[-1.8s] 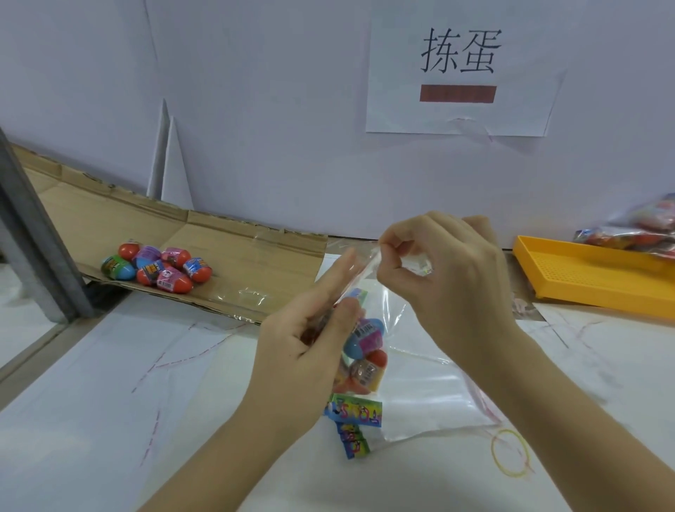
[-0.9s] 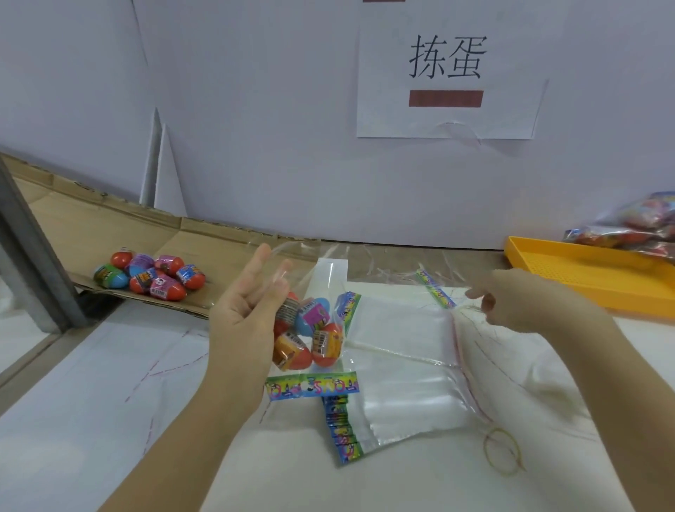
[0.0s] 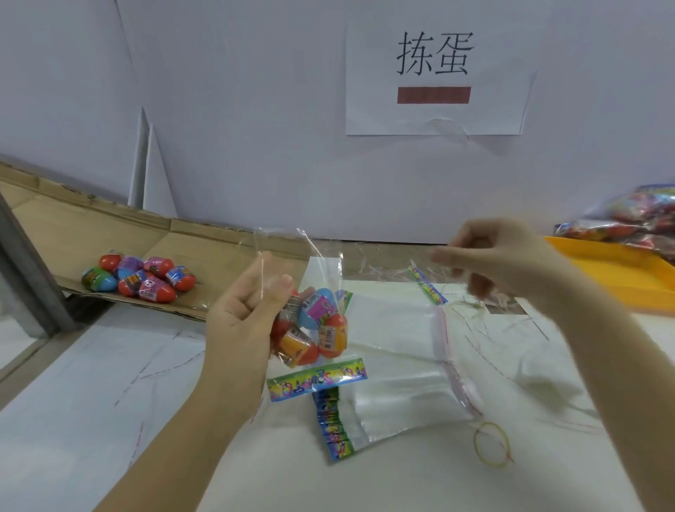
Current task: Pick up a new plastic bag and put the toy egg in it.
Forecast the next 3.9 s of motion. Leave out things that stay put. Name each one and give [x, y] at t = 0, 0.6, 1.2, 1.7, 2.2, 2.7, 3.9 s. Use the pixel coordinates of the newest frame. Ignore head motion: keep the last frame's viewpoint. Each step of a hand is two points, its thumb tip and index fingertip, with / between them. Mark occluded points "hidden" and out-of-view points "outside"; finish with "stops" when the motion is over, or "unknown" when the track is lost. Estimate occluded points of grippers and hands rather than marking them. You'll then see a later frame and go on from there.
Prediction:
clear bag of toy eggs: [309, 325] [326, 312] [327, 320] [330, 324] [334, 322] [346, 325] [351, 325]
left hand: [288, 282]/[282, 250] [287, 281]/[307, 271] [279, 283]/[290, 272] [280, 288]/[271, 256] [278, 287]/[302, 282] [277, 291]/[300, 308] [327, 334]/[302, 261]
right hand: [425, 255]/[447, 265] [351, 267]/[349, 272] [355, 279]/[354, 278] [361, 282]/[351, 268] [371, 284]/[367, 273] [386, 273]/[389, 268] [397, 267]/[394, 264]

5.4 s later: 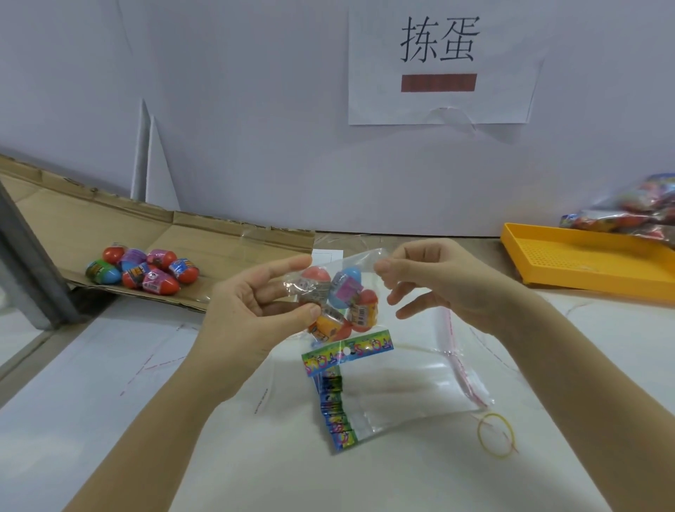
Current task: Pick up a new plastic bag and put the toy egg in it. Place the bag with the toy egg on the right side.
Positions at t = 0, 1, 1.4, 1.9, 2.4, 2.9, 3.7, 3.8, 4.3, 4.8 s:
clear bag of toy eggs: [340, 304] [340, 300] [448, 346] hidden hidden hidden hidden hidden hidden hidden
clear plastic bag with colorful header: hidden hidden hidden [404, 372] [387, 360] [330, 321] [317, 318] [328, 318] [409, 341] [320, 340]
left hand: [315, 316]/[311, 258] [320, 314]/[309, 256] [331, 327]/[332, 281] [355, 372]/[381, 336] [365, 362]/[367, 312] [321, 317]/[326, 315] [308, 310]/[325, 309] [319, 311]/[328, 314] [273, 270]/[339, 285] [318, 310]/[332, 305]
right hand: [375, 269]/[376, 286] [371, 277]/[368, 281] [451, 307]/[448, 296] [610, 215]/[614, 198] [404, 328]/[392, 328] [346, 307]/[316, 276] [358, 262]/[344, 265] [364, 265]/[345, 240] [360, 274]/[362, 265] [332, 250]/[323, 238]

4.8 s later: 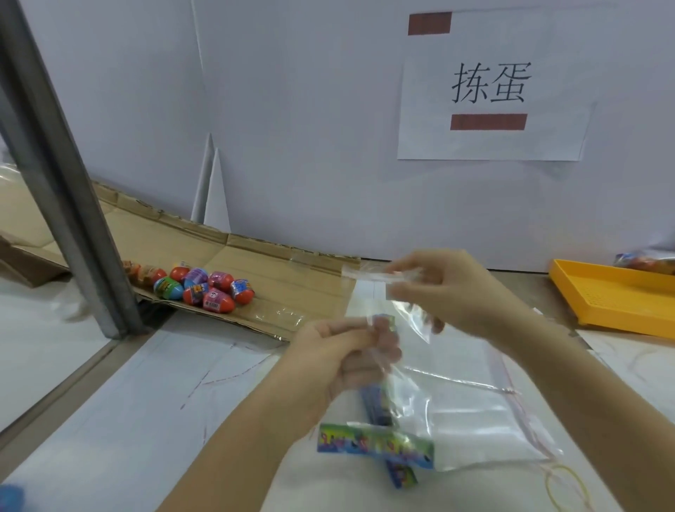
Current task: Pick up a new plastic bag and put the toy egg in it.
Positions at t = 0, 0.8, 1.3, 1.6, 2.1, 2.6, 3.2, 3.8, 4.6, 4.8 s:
clear plastic bag with colorful header: [382, 369] [339, 340] [348, 346] [352, 345] [364, 346] [376, 350] [362, 319] [313, 287] [382, 314] [384, 314]
blue toy egg with green label: [216, 239] [216, 239] [431, 324] [426, 251] [389, 287] [377, 306] [355, 322] [317, 306] [362, 339] [362, 341]
red toy egg with green label: hidden [353, 363] [353, 363] [353, 363] [353, 363] [353, 363] [353, 363] [370, 334] [394, 294] [367, 320]
left hand: [376, 339]/[391, 334] [342, 320]/[340, 305] [354, 332]/[347, 310] [358, 338]/[350, 311] [381, 355]/[373, 290] [387, 331]/[374, 282] [376, 303]/[368, 295] [323, 282]/[328, 276] [397, 357]/[383, 298] [398, 355]/[383, 297]
right hand: [392, 280]/[382, 268] [425, 311]/[416, 299] [421, 325]/[415, 304] [414, 263]/[413, 224] [385, 293]/[379, 265] [370, 299]/[375, 297] [359, 305]/[362, 294] [358, 316]/[351, 313] [404, 252]/[402, 269] [405, 243]/[401, 222]

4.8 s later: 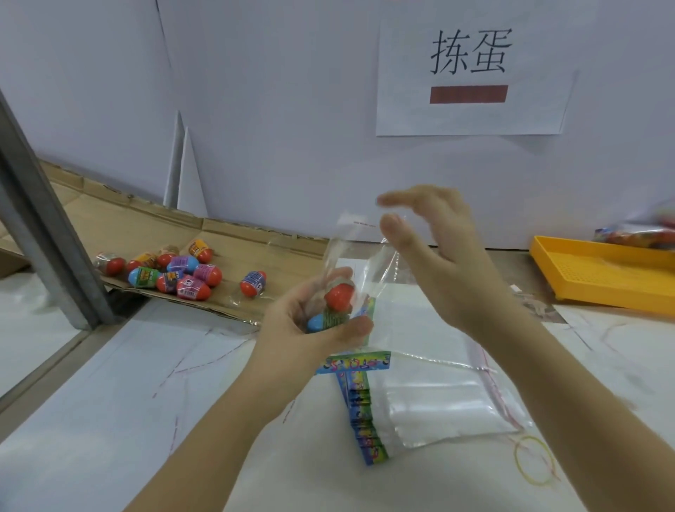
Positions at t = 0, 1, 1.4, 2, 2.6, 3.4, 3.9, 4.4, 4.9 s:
clear plastic bag with colorful header: [353, 296] [334, 293] [296, 278] [297, 271] [341, 301] [323, 320] [327, 321] [330, 321] [341, 314]
blue toy egg with green label: [326, 323] [327, 331] [291, 308] [288, 304] [327, 335] [311, 344] hidden hidden hidden
red toy egg with green label: [339, 302] [348, 301] [315, 270] [316, 277] [347, 311] [337, 321] [340, 325] [343, 329] [350, 330]
red toy egg with blue label: [252, 284] [252, 284] [252, 284] [341, 228] [352, 240] [305, 301] [312, 305] [317, 309] [325, 311]
red toy egg with pink label: [193, 288] [193, 288] [193, 288] [193, 288] [193, 288] [193, 288] [230, 246] [287, 182] [360, 248]
left hand: [368, 336]/[355, 279] [343, 303]/[349, 289] [309, 278]/[310, 266] [295, 263]/[313, 254] [347, 299]/[338, 253] [340, 298]/[339, 295] unknown
right hand: [370, 220]/[368, 199] [336, 282]/[361, 221] [338, 231]/[335, 219] [326, 234]/[324, 205] [351, 236]/[347, 223] [326, 222]/[304, 210] unknown

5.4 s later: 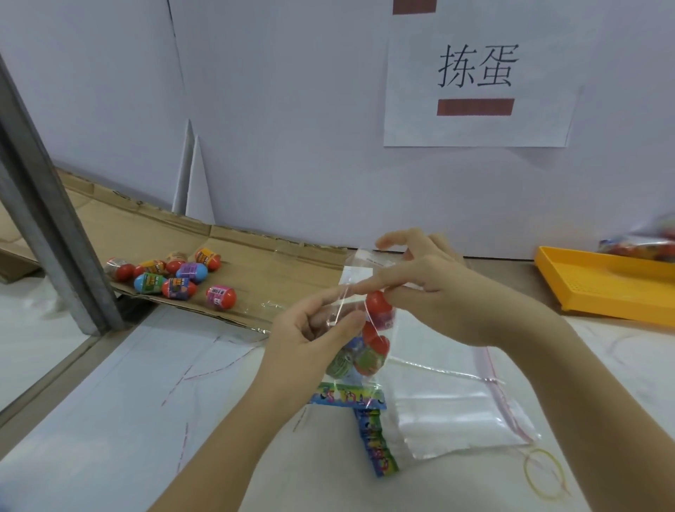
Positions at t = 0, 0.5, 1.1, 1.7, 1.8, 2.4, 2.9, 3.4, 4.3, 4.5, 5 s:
clear plastic bag with colorful header: [359, 333] [354, 324] [357, 324] [340, 328] [326, 325] [336, 330] [351, 360] [360, 363] [337, 343] stops
blue toy egg with green label: [340, 362] [336, 351] [335, 355] [324, 359] [311, 353] [322, 358] [340, 386] [344, 393] [323, 375] stops
red toy egg with green label: [371, 355] [369, 337] [374, 346] [363, 350] [347, 338] [359, 343] [368, 376] [374, 387] [359, 367] [358, 367] [365, 362]
red toy egg with blue label: [353, 340] [350, 320] [344, 330] [327, 329] [308, 323] [321, 327] [353, 354] [357, 361] [337, 343] stops
red toy egg with pink label: [380, 308] [368, 294] [367, 309] [353, 312] [332, 302] [344, 305] [366, 335] [375, 340] [354, 325] [354, 325] [359, 319]
left hand: [361, 317]/[360, 287] [341, 300]/[350, 275] [344, 296]/[358, 289] [305, 281]/[321, 279] [293, 276]/[308, 277] [300, 281]/[305, 273] [351, 302]/[341, 260] [349, 305]/[355, 271] [321, 290]/[325, 265] [322, 295]/[322, 270] [322, 292]/[313, 263]
right hand: [377, 284]/[342, 303] [354, 285]/[386, 192] [349, 290]/[355, 265] [369, 266]/[369, 269] [390, 253]/[388, 256] [360, 291]/[361, 295] [347, 267]/[339, 267] [383, 255]/[383, 258] [479, 313]/[476, 310] [493, 321]/[482, 296] [489, 265]/[477, 220]

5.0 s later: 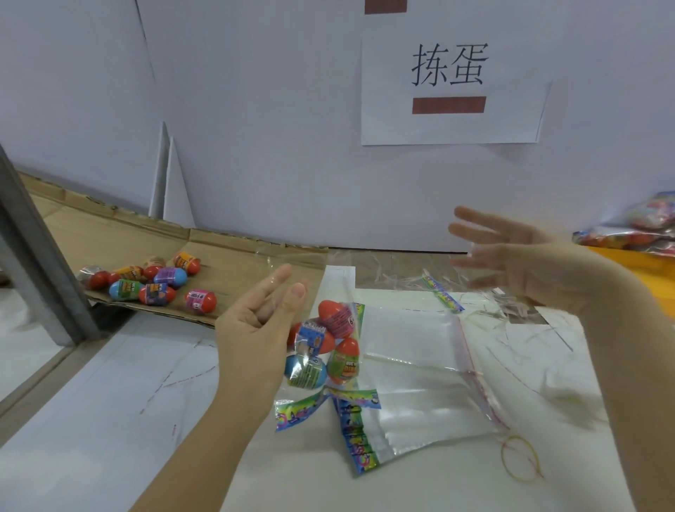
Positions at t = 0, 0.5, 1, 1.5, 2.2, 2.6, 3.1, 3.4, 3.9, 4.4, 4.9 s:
clear plastic bag with colorful header: [320, 340] [322, 336] [402, 367] [402, 369] [399, 366] [408, 372] [402, 375] [413, 376] [428, 385] [431, 397] [439, 405]
blue toy egg with green label: [305, 372] [307, 367] [380, 387] [380, 394] [379, 392] [390, 394] [380, 396] [392, 398] [403, 409] [410, 420] [420, 434]
red toy egg with green label: [344, 360] [345, 354] [427, 389] [424, 391] [422, 388] [436, 386] [425, 392] [439, 392] [456, 401] [463, 408] [468, 413]
red toy egg with blue label: [311, 338] [312, 335] [392, 357] [392, 359] [388, 358] [396, 359] [387, 361] [398, 361] [410, 368] [412, 377] [418, 392]
red toy egg with pink label: [336, 318] [337, 314] [423, 347] [412, 346] [416, 343] [423, 342] [418, 346] [427, 345] [442, 347] [442, 353] [443, 361]
left hand: [300, 292]/[290, 263] [302, 291]/[295, 266] [362, 332]/[379, 328] [361, 337]/[372, 337] [357, 337]/[355, 322] [348, 334]/[366, 322] [360, 341]/[371, 331] [364, 342]/[379, 315] [364, 346]/[375, 355] [370, 360]/[365, 369] [357, 380]/[366, 391]
right hand: [464, 260]/[451, 216] [351, 286]/[340, 286] [408, 337]/[414, 334] [420, 325]/[413, 326] [441, 332]/[432, 319] [452, 332]/[441, 319] [445, 339]/[436, 327] [460, 338]/[448, 322] [462, 336]/[477, 333] [481, 341]/[487, 353] [475, 347]/[493, 359]

